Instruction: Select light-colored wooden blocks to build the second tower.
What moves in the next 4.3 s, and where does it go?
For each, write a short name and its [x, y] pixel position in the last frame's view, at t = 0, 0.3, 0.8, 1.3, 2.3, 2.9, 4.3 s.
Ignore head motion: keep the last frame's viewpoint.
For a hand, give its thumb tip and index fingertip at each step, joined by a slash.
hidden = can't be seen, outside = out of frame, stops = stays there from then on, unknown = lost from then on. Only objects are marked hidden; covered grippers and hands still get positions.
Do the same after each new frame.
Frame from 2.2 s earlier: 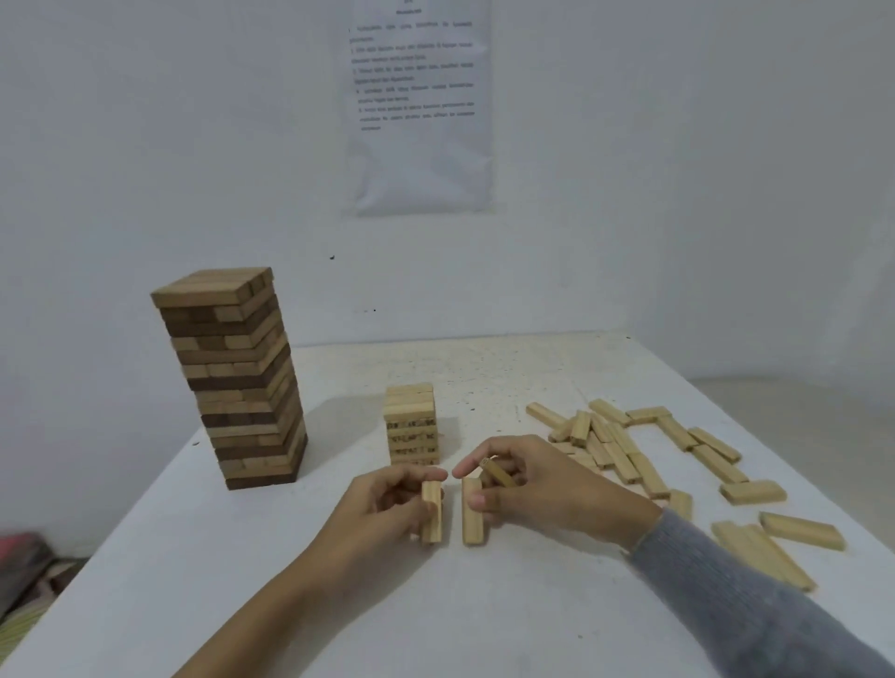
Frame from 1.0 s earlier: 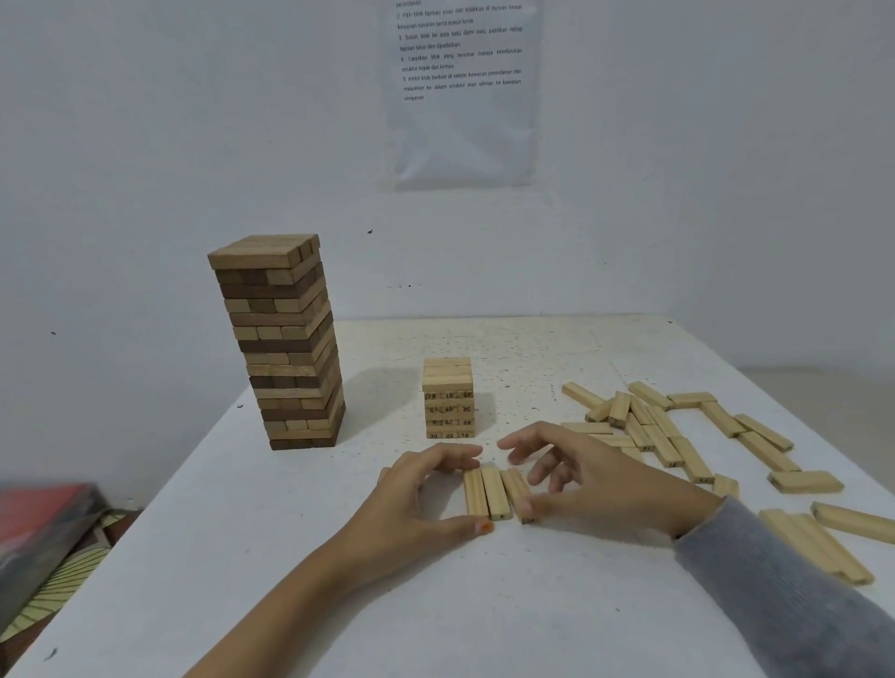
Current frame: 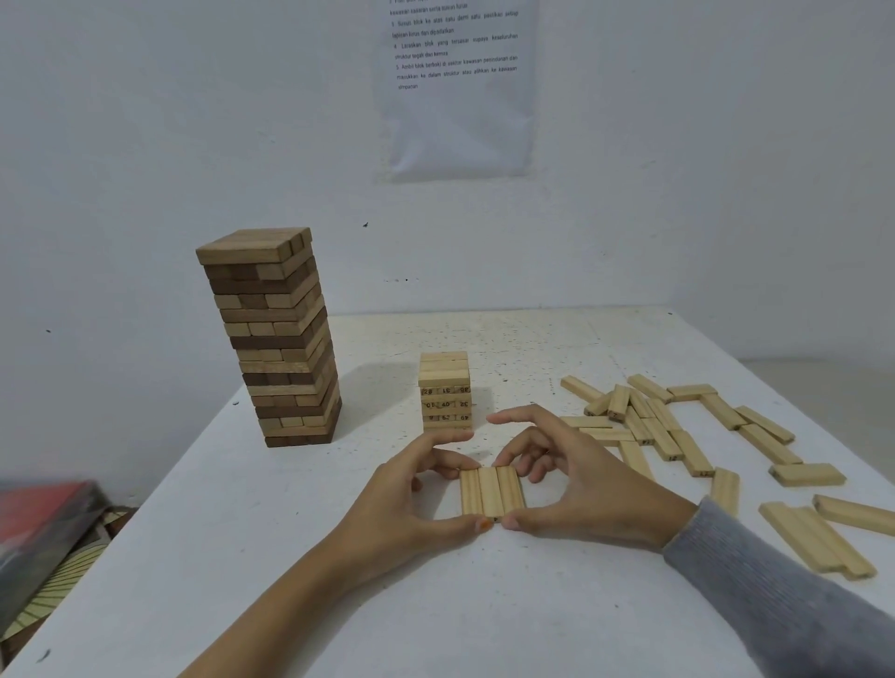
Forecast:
light wooden block: [471, 493] [470, 493] [470, 495] [465, 473] [427, 347] [427, 359] [427, 359]
light wooden block: [491, 492] [490, 492] [489, 495] [486, 471] [444, 346] [443, 359] [443, 359]
light wooden block: [510, 491] [509, 490] [510, 494] [507, 469] [462, 346] [460, 358] [460, 358]
left hand: [487, 525]/[473, 440] [488, 522]/[473, 436] [489, 529]/[475, 438] [482, 505]/[466, 413] [437, 363]/[436, 309] [435, 371]/[436, 321] [395, 320]/[433, 310]
right hand: [501, 523]/[487, 418] [499, 525]/[488, 417] [500, 528]/[488, 429] [500, 499]/[489, 410] [449, 365]/[450, 316] [447, 375]/[446, 332] [481, 332]/[468, 334]

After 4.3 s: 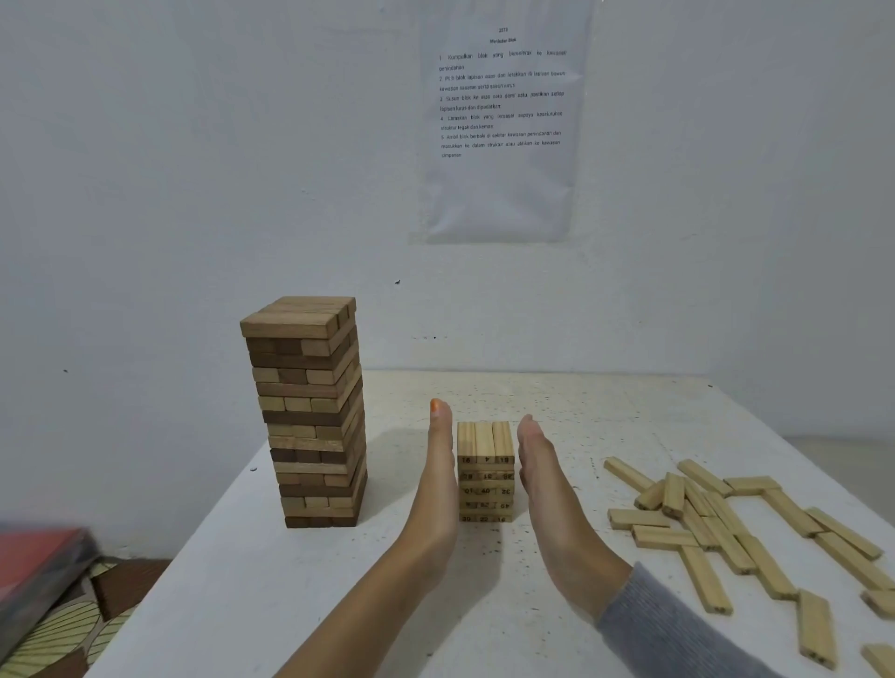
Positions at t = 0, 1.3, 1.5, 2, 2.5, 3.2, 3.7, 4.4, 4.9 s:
light wooden block: [663, 537] [663, 537] [663, 537] [674, 524] [685, 511] [662, 543] [536, 576] [525, 606] [559, 630]
light wooden block: [729, 545] [729, 545] [729, 545] [729, 545] [729, 545] [739, 516] [605, 589] [552, 612] [562, 609]
light wooden block: [766, 565] [766, 565] [766, 562] [766, 557] [815, 520] [811, 528] [657, 548] [598, 597] [579, 594]
left hand: [443, 402]/[480, 388] [505, 422]/[510, 373] [601, 465]/[617, 437] [680, 535]/[707, 511] [709, 515]/[724, 483] [684, 533]/[697, 520] [541, 550]/[565, 532] [508, 603]/[537, 562] [569, 641]/[549, 563]
right hand: [533, 417]/[512, 412] [569, 404]/[540, 382] [634, 456]/[615, 428] [754, 562]/[745, 519] [790, 520]/[767, 478] [756, 528]/[760, 513] [607, 549]/[586, 536] [576, 571]/[567, 544] [566, 640]/[550, 544]

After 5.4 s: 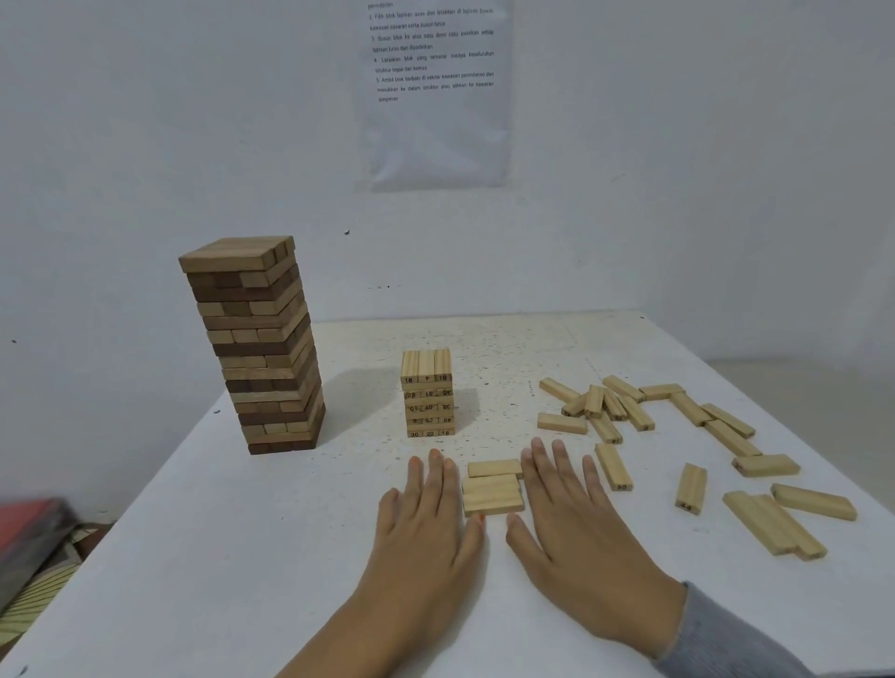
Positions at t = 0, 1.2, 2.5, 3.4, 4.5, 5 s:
light wooden block: [492, 503] [494, 498] [482, 448] [427, 356] [426, 365] [426, 366]
light wooden block: [491, 486] [494, 483] [481, 433] [427, 346] [426, 354] [426, 356]
light wooden block: [495, 468] [492, 468] [478, 418] [426, 336] [424, 344] [427, 346]
left hand: [479, 498]/[450, 437] [473, 517]/[459, 437] [468, 442]/[461, 400] [399, 350]/[405, 327] [399, 361]/[403, 336] [406, 360]/[394, 334]
right hand: [528, 522]/[526, 434] [500, 494]/[488, 457] [482, 464]/[477, 432] [425, 368]/[422, 345] [424, 374]/[420, 348] [452, 364]/[461, 322]

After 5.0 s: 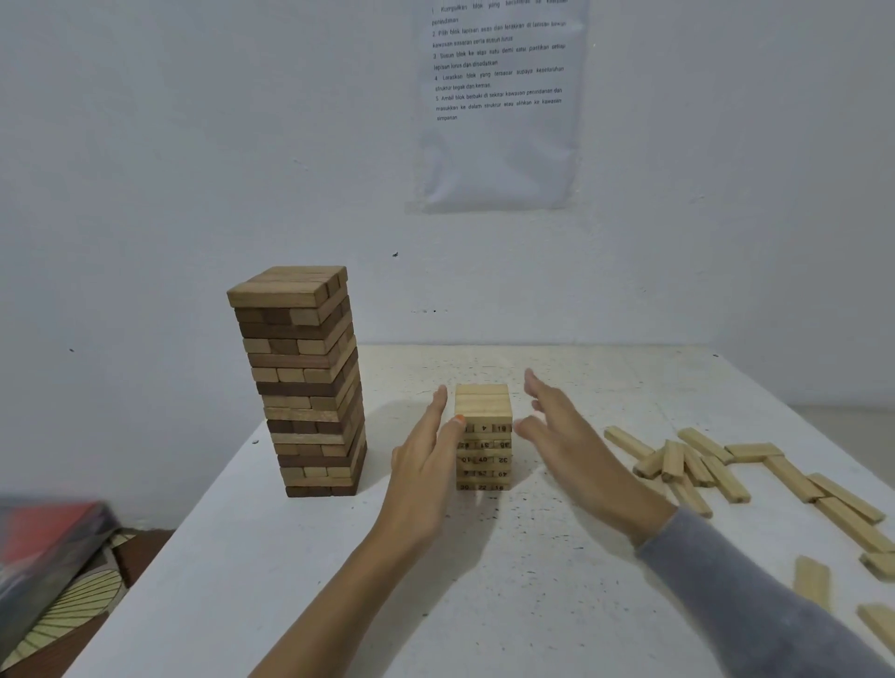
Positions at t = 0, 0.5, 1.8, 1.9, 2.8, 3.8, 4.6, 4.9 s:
light wooden block: [711, 548] [711, 548] hidden hidden [719, 537] [643, 480] [518, 562] [518, 561]
light wooden block: [726, 479] [726, 479] [726, 479] [726, 479] [726, 479] [710, 455] [550, 573] [550, 573]
light wooden block: [812, 584] [812, 584] [812, 584] [812, 584] [831, 586] [783, 463] [587, 514] [589, 555]
left hand: [463, 408]/[448, 373] [458, 415]/[466, 377] [489, 427]/[498, 390] [543, 457]/[558, 424] [759, 560]/[733, 506] [658, 465]/[657, 444] [521, 533]/[530, 522] [553, 612]/[539, 508]
right hand: [513, 412]/[521, 362] [496, 413]/[506, 378] [560, 406]/[545, 381] [600, 439]/[581, 418] [786, 611]/[831, 560] [719, 456]/[722, 443] [557, 507]/[543, 505] [568, 509]/[553, 507]

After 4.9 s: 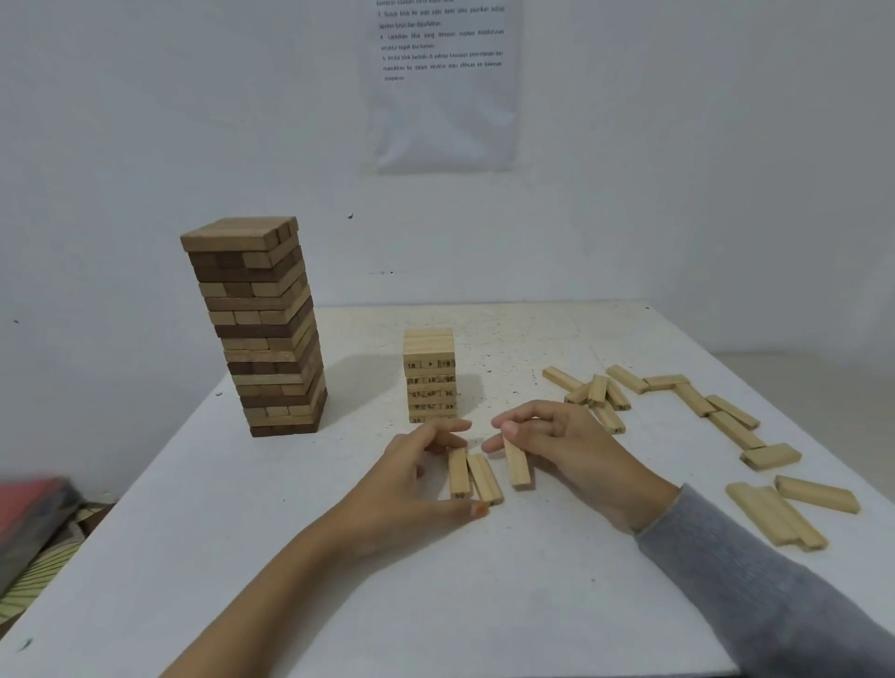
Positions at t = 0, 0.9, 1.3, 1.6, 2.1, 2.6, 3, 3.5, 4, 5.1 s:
light wooden block: [459, 472] [463, 476] [463, 477] [463, 478] [461, 463] [431, 346] [414, 315] [410, 333] stops
light wooden block: [484, 478] [483, 476] [482, 477] [481, 478] [481, 463] [452, 345] [432, 314] [427, 332] stops
light wooden block: [517, 463] [501, 474] [501, 475] [500, 476] [502, 462] [473, 344] [449, 312] [443, 331] stops
left hand: [485, 507]/[476, 427] [482, 506]/[472, 428] [481, 506]/[469, 424] [481, 505]/[469, 422] [470, 495]/[464, 407] [449, 376]/[440, 281] [428, 331]/[426, 273] [422, 346]/[422, 300] [423, 347]/[424, 303] [399, 292]/[431, 308]
right hand: [501, 427]/[489, 428] [495, 504]/[478, 422] [490, 507]/[478, 419] [492, 508]/[478, 419] [493, 492]/[485, 409] [460, 371]/[457, 297] [438, 332]/[437, 278] [431, 348]/[428, 302] [432, 350]/[428, 307] [454, 315]/[403, 340]

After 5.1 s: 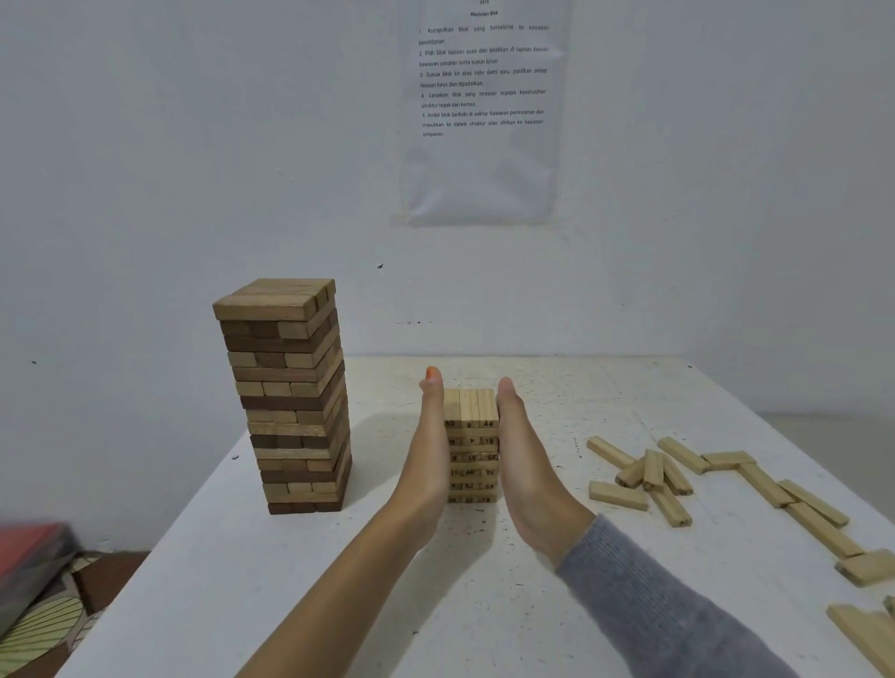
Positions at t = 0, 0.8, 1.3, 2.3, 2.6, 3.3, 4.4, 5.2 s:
light wooden block: [618, 495] [618, 495] [618, 495] [644, 437] [637, 465] [522, 559] [535, 608] [543, 593]
light wooden block: [684, 454] [684, 454] [684, 454] [685, 452] [686, 458] [566, 564] [549, 589] [541, 574]
light wooden block: [653, 468] [653, 468] [653, 468] [699, 457] [712, 453] [617, 542] [560, 574] [541, 559]
left hand: [446, 365]/[483, 387] [432, 355]/[424, 327] [623, 446]/[633, 436] [651, 431]/[652, 415] [654, 460]/[647, 440] [529, 563]/[537, 520] [534, 598]/[536, 549] [521, 598]/[500, 518]
right hand: [500, 385]/[440, 409] [531, 369]/[514, 371] [649, 435]/[644, 423] [679, 443]/[684, 436] [685, 454]/[688, 444] [554, 561]/[558, 523] [561, 565]/[545, 527] unknown

